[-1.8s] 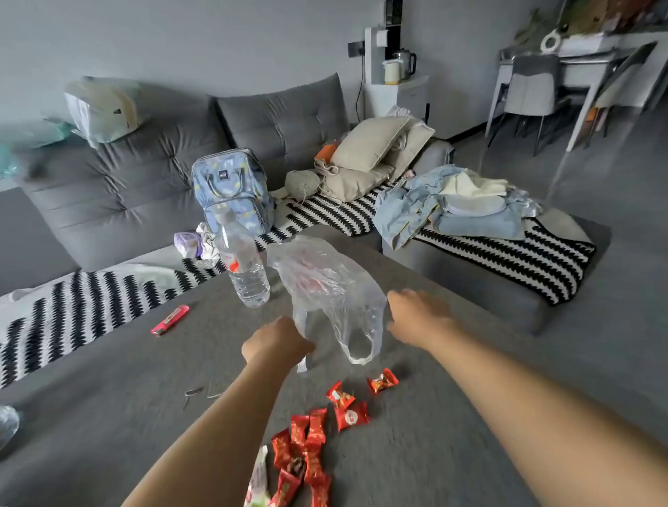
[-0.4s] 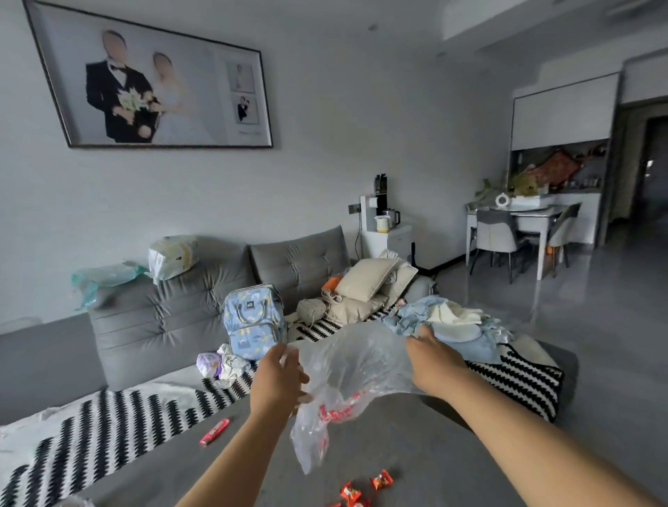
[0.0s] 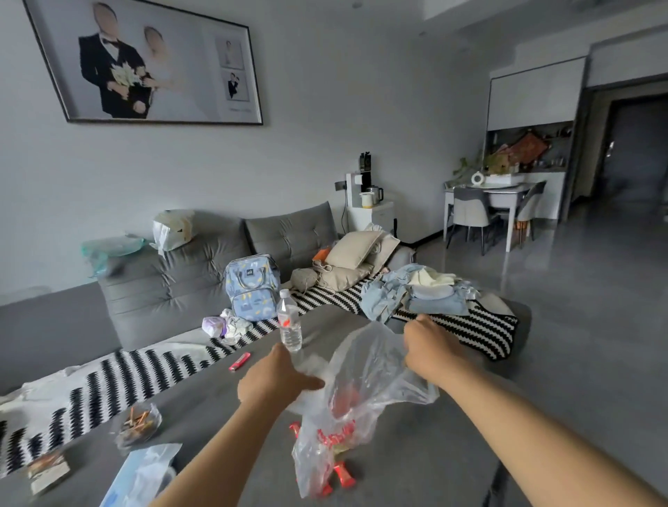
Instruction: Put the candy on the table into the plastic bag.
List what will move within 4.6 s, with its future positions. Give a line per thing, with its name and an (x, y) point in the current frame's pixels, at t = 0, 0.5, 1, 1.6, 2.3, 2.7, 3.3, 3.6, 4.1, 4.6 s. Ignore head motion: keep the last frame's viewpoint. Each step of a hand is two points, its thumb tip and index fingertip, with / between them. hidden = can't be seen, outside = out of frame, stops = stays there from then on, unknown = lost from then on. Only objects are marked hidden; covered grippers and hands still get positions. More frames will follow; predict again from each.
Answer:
translucent plastic bag with red print: (350, 397) outside outside outside outside outside outside outside (316, 495) (348, 475)
bunch of red and yellow candies: hidden hidden hidden hidden (321, 463) (321, 463) (321, 463) (321, 448) (325, 402) (322, 495)
left hand: (326, 381)/(291, 361) outside (285, 482)/(283, 502) (245, 471)/(240, 479) (253, 493)/(251, 501) (258, 483)/(260, 489) (260, 484)/(264, 493) (264, 487)/(268, 497) (278, 468)/(284, 479) (311, 445)/(314, 456)
right hand: (414, 348)/(410, 342) (419, 448)/(411, 424) outside/(337, 492) outside/(345, 480) (316, 499)/(331, 493) (312, 448)/(324, 432) (299, 478)/(310, 447) outside/(326, 487) (319, 408)/(321, 410) outside

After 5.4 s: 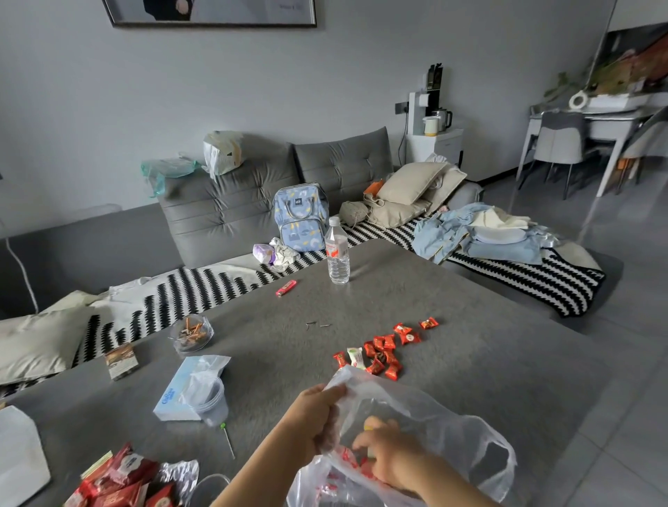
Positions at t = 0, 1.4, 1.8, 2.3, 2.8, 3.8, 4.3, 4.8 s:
translucent plastic bag with red print: (397, 439) (340, 394) (340, 397) (349, 393) (365, 427) (382, 394) (361, 373) (370, 381)
bunch of red and white candies: (356, 360) (356, 360) (346, 354) (357, 326) (376, 394) hidden hidden hidden
bunch of red wrapped candies: (413, 331) (413, 331) (413, 331) (413, 331) (413, 331) (413, 331) (397, 328) hidden
left hand: (344, 388)/(351, 400) (326, 370)/(321, 370) (326, 366)/(323, 371) (337, 356)/(330, 350) (338, 364)/(333, 354) (339, 355)/(334, 360) (349, 353)/(338, 355) (339, 354)/(340, 358)
right hand: (365, 459)/(352, 446) (336, 361)/(336, 349) (343, 383)/(350, 365) (346, 332)/(355, 323) (353, 405)/(370, 397) (410, 320)/(417, 312) (385, 325)/(396, 313) (399, 347)/(406, 345)

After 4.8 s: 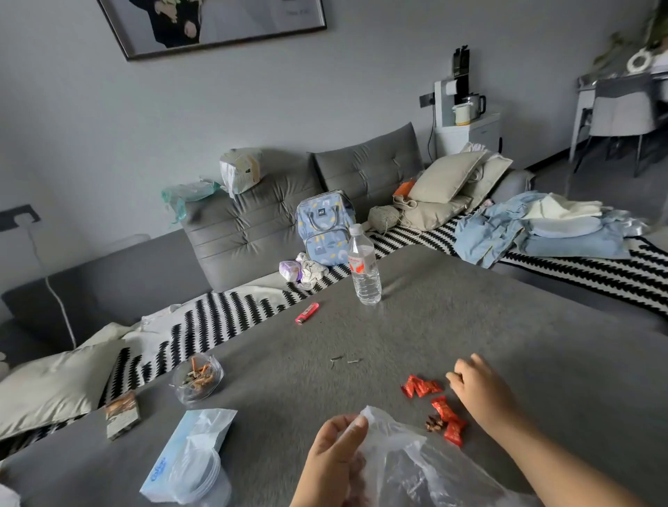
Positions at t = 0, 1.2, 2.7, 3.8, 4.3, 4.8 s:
translucent plastic bag with red print: (417, 470) outside (407, 493) outside outside (379, 441)
bunch of red wrapped candies: (438, 405) (438, 405) hidden outside hidden hidden
left hand: (366, 425)/(369, 429) (371, 453)/(370, 466) (366, 427)/(372, 435) (359, 464)/(371, 480) (341, 419)/(349, 440) (326, 375)/(332, 402)
right hand: (454, 392)/(465, 389) (440, 490)/(456, 505) (415, 458)/(422, 435) outside (446, 420)/(453, 437) (425, 359)/(445, 349)

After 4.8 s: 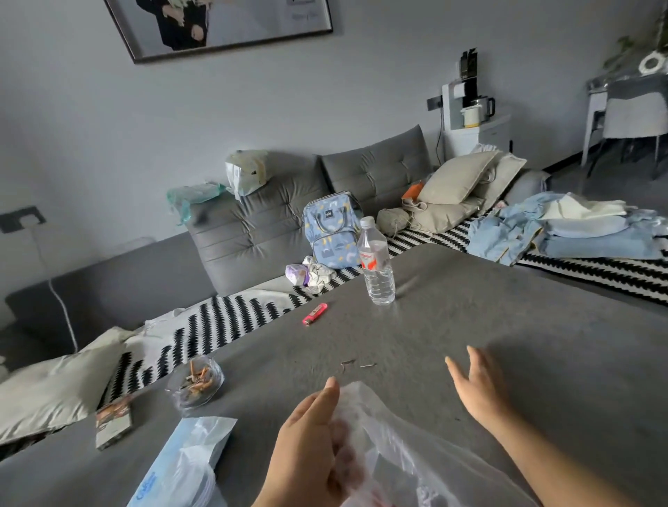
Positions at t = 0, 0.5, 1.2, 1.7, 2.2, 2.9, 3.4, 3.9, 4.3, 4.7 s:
translucent plastic bag with red print: (407, 460) (350, 432) outside outside outside outside outside outside outside hidden
left hand: (339, 377)/(347, 410) (328, 379)/(335, 405) (379, 429)/(395, 458) (373, 435)/(392, 470) (380, 438)/(400, 464) (365, 444)/(381, 479) (368, 449)/(388, 478) (361, 445)/(379, 475) (402, 454)/(408, 489) unknown
right hand: (448, 363)/(471, 352) (325, 369)/(324, 353) (431, 423)/(423, 415) (427, 445)/(451, 446) (446, 431)/(485, 466) (441, 500)/outside (463, 497)/(487, 484) (421, 495)/outside outside outside

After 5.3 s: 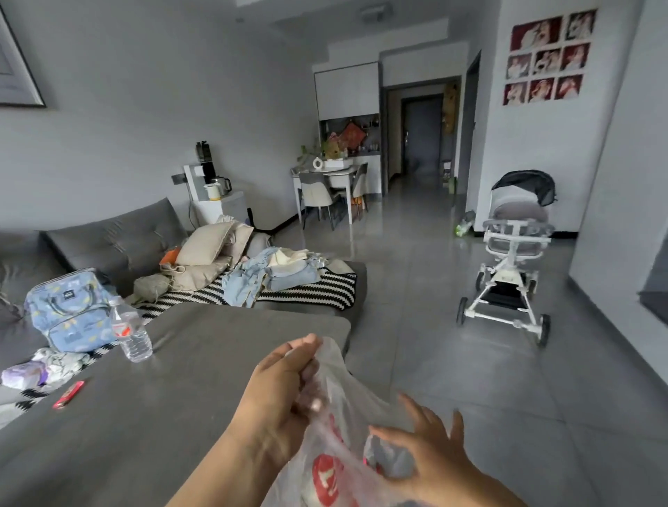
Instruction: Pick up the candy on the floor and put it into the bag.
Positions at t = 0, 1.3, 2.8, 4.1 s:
translucent plastic bag with red print: (339, 439) (523, 316) (551, 276) (519, 487)
left hand: (319, 339)/(318, 346) (501, 251)/(512, 255) (520, 248)/(532, 247) (500, 481)/(501, 482)
right hand: (377, 490)/(365, 444) (567, 340)/(559, 300) (562, 281)/(523, 259) (515, 478)/(497, 467)

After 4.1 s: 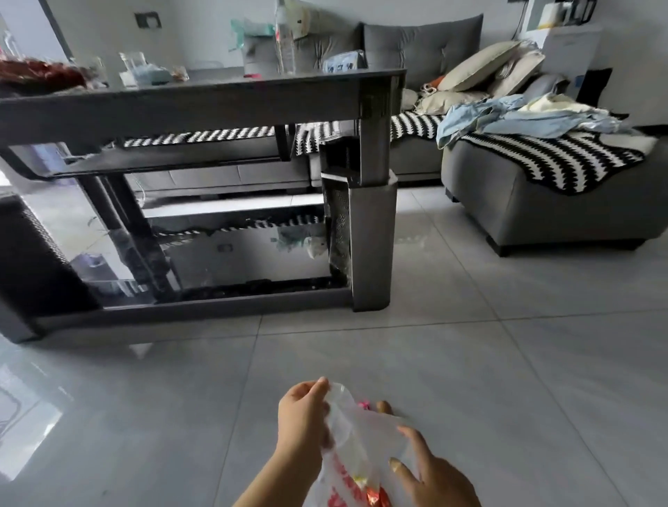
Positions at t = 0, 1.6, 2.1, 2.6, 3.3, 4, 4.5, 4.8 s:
translucent plastic bag with red print: (360, 455) (359, 453) (373, 465) (388, 477) outside (409, 494) (463, 437) (559, 344)
pink wrapped candy: (364, 406) (364, 406) (388, 394) (415, 380) hidden hidden hidden (535, 357)
left hand: (327, 381)/(334, 391) (351, 418)/(350, 423) unknown
right hand: (386, 460)/(394, 423) (360, 422)/(363, 387) unknown

